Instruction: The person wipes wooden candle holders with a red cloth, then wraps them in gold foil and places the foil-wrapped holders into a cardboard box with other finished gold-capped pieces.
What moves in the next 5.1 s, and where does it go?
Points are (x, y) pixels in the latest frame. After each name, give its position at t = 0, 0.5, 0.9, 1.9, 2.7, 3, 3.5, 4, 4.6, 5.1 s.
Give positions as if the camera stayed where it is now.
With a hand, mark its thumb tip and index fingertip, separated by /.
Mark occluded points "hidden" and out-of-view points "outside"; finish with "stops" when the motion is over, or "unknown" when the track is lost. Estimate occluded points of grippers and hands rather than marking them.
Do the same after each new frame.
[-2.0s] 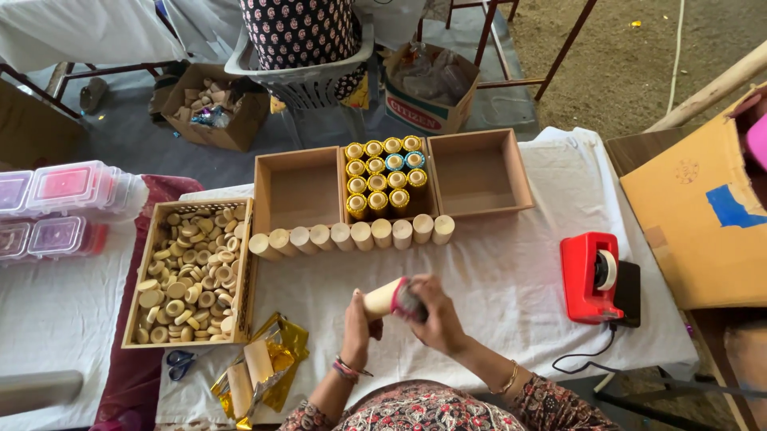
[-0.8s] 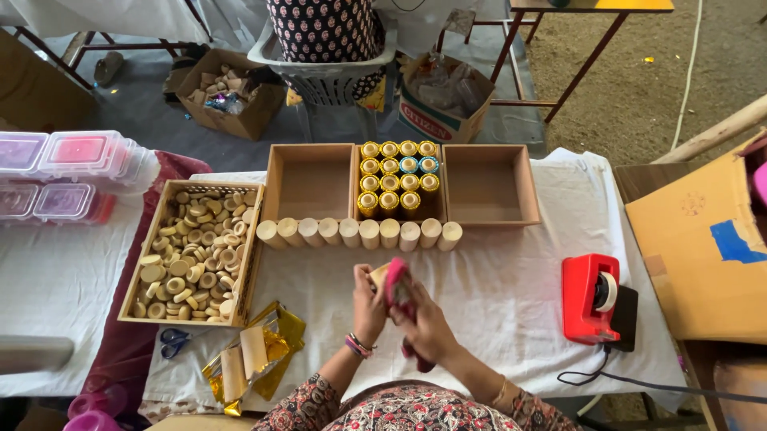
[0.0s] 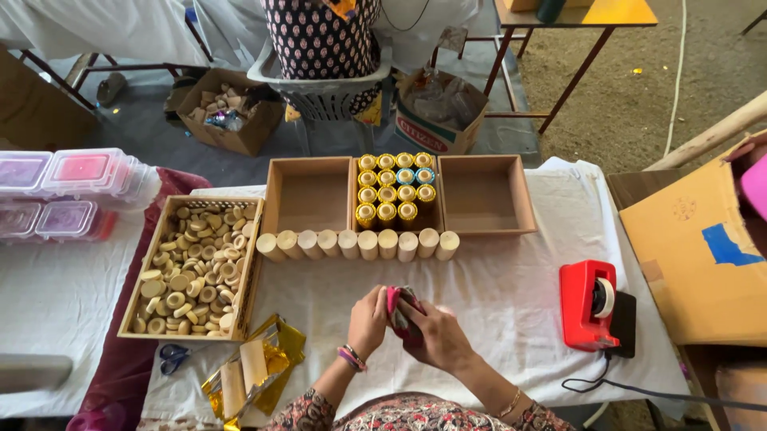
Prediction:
wooden cylindrical candle holder: (386, 303) (397, 308) (405, 313) (418, 306) (417, 323) (414, 320) (409, 314) (407, 323) (406, 314) (433, 304)
red patterned cloth: (403, 314) (408, 314) (433, 336) (438, 326) (440, 355) (412, 304) (430, 342) (419, 329) (419, 310) (450, 313)
left hand: (384, 288)/(388, 297) (383, 289)/(391, 294) (390, 296)/(393, 292) (409, 303)/(402, 290) (424, 313)/(417, 306) (402, 296)/(398, 294) (403, 300)/(396, 295) (399, 305)/(402, 312) (394, 298)/(394, 300) (440, 325)/(421, 299)
right hand: (407, 340)/(398, 296) (414, 339)/(403, 298) (421, 341)/(409, 297) (432, 298)/(423, 290) (419, 350)/(410, 333) (399, 333)/(409, 295) (408, 335)/(407, 304) (412, 338)/(414, 305) (416, 330)/(413, 297) (464, 271)/(425, 285)

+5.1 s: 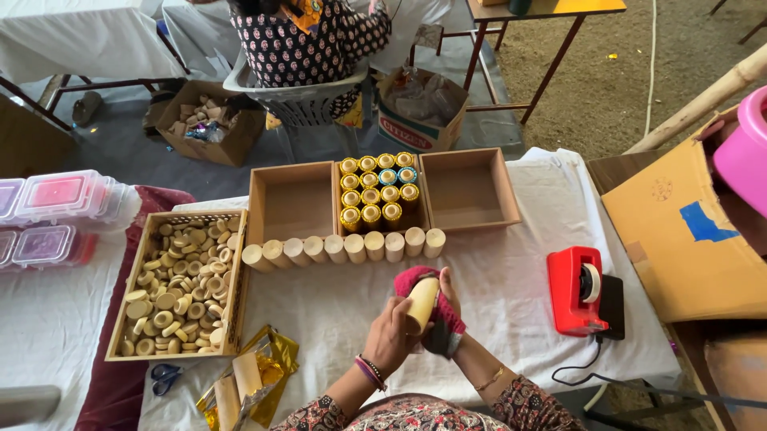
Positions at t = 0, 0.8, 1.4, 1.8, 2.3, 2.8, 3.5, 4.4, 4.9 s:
wooden cylindrical candle holder: (421, 304) (386, 339) (394, 301) (365, 323) (370, 306) (383, 305) (385, 307) (407, 309) (404, 321)
red patterned cloth: (439, 311) (395, 315) (417, 311) (387, 333) (399, 323) (412, 316) (411, 316) (424, 313) (428, 311)
left hand: (429, 325)/(408, 300) (377, 307)/(386, 296) (397, 334)/(396, 308) (338, 293)/(357, 302) (354, 298)/(359, 296) (378, 323)/(368, 302) (383, 314)/(370, 303) (405, 322)/(394, 297) (414, 329)/(405, 295)
right hand: (450, 268)/(412, 286) (386, 324)/(387, 296) (411, 284)/(406, 278) (394, 346)/(394, 342) (388, 319)/(389, 298) (405, 297)/(404, 296) (401, 310)/(405, 288) (415, 290)/(415, 291) (419, 292)/(418, 290)

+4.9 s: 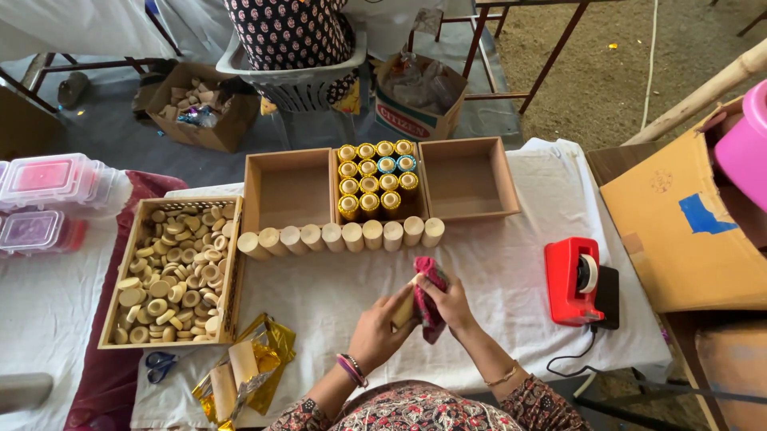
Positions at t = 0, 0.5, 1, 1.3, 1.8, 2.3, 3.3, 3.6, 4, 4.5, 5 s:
wooden cylindrical candle holder: (405, 308) (402, 311) (370, 274) (373, 279) (398, 280) (389, 285) (414, 306) (379, 277) (390, 288) (398, 319) (406, 311)
red patterned cloth: (429, 298) (414, 288) (388, 298) (394, 298) (419, 311) (418, 301) (439, 319) (405, 292) (409, 311) (416, 302) (428, 304)
left hand: (415, 315)/(407, 282) (410, 322)/(399, 289) (369, 270)/(363, 261) (380, 277)/(371, 267) (406, 289)/(391, 279) (392, 276)/(391, 270) (434, 326)/(421, 284) (387, 277)/(380, 269) (399, 285)/(393, 269) (402, 291)/(401, 282) (409, 306)/(411, 287)
right hand: (420, 280)/(419, 278) (408, 288)/(408, 271) (384, 310)/(386, 276) (389, 299)/(391, 266) (419, 274)/(400, 274) (411, 313)/(414, 280) (435, 273)/(403, 276) (400, 302)/(410, 279) (411, 289)/(406, 275) (406, 297)/(407, 284) (420, 283)/(417, 278)

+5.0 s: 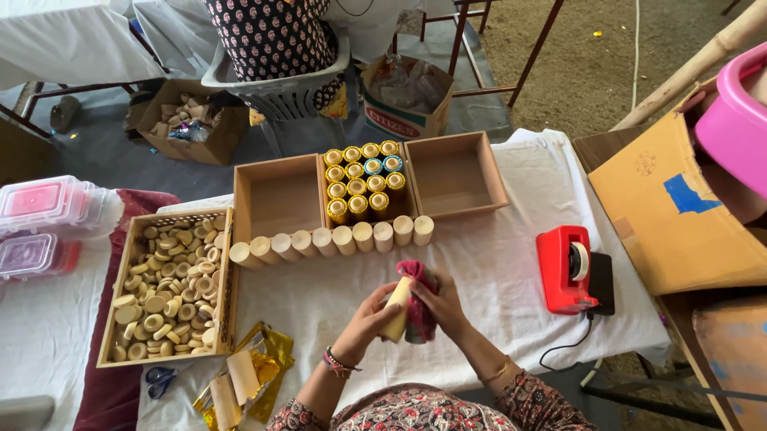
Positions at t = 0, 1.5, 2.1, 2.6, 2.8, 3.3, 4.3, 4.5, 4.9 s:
wooden cylindrical candle holder: (398, 309) (387, 285) (380, 282) (375, 293) (399, 289) (407, 317) (386, 296) (362, 291) (380, 296)
red patterned cloth: (419, 300) (422, 295) (415, 292) (405, 290) (428, 299) (415, 294) (402, 279) (383, 301) (402, 309)
left hand: (400, 304)/(402, 285) (389, 301)/(379, 269) (377, 290)/(369, 278) (361, 282)/(368, 286) (397, 302)/(383, 283) (417, 318)/(411, 299) (383, 285)/(380, 278) (368, 278)/(364, 283) (379, 288)/(368, 295)
right hand: (411, 280)/(407, 276) (417, 269)/(407, 264) (404, 282)/(405, 266) (394, 301)/(403, 283) (420, 277)/(417, 273) (408, 286)/(405, 278) (404, 281)/(396, 268) (382, 309)/(379, 283) (402, 284)/(391, 277)

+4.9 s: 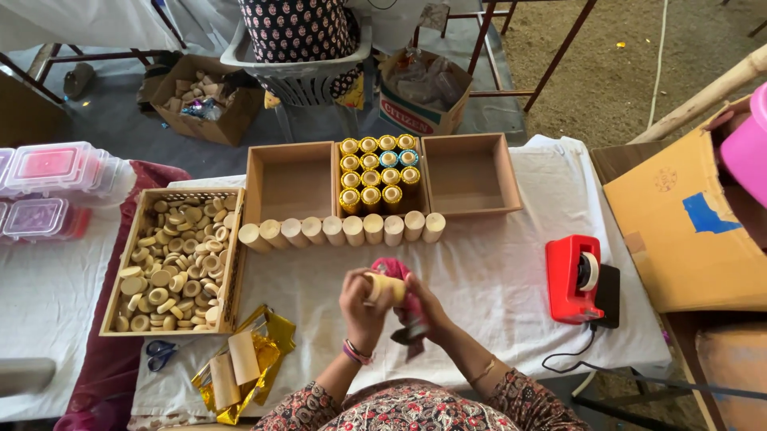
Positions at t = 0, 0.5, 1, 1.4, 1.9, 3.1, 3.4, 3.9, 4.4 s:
wooden cylindrical candle holder: (385, 290) (383, 293) (381, 296) (413, 303) (408, 300) (415, 304) (404, 305) (401, 306) (370, 314)
red patterned cloth: (405, 304) (393, 300) (402, 302) (433, 321) (428, 303) (429, 287) (426, 304) (422, 324) (398, 336)
left hand: (385, 282)/(373, 288) (375, 282)/(377, 291) (362, 278)/(368, 279) (415, 314)/(406, 287) (395, 292)/(399, 291) (396, 301)/(395, 294) (401, 297)/(397, 290) (403, 305)/(397, 294) (361, 286)/(369, 290)
right hand: (407, 280)/(396, 272) (390, 330)/(390, 293) (391, 315)/(396, 282) (429, 280)/(412, 286) (429, 293)/(421, 284) (437, 299)/(429, 271) (424, 308)/(422, 289) (421, 293)/(414, 283) (381, 349)/(379, 313)

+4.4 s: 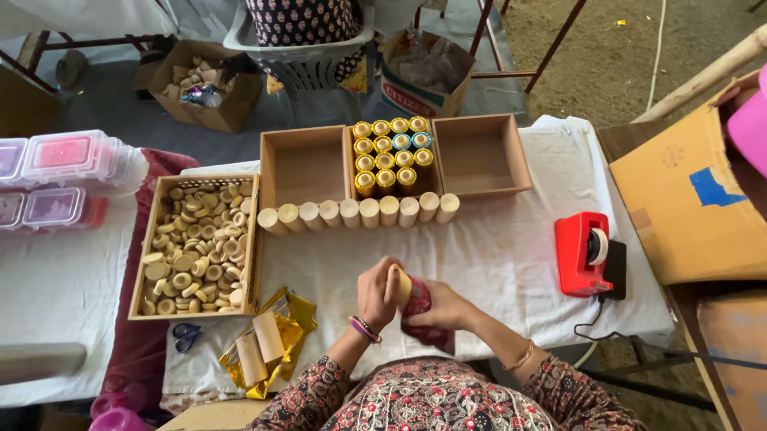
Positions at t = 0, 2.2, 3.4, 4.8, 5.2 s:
wooden cylindrical candle holder: (401, 289) (463, 204) stops
red patterned cloth: (422, 311) (201, 344) stops
left hand: (389, 263)/(395, 267) outside/(542, 413) (151, 417)/(115, 408) unknown
right hand: (410, 323)/(404, 290) (442, 256)/(453, 233) (379, 321)/(374, 308) (386, 296)/(384, 287) (400, 281)/(397, 273)

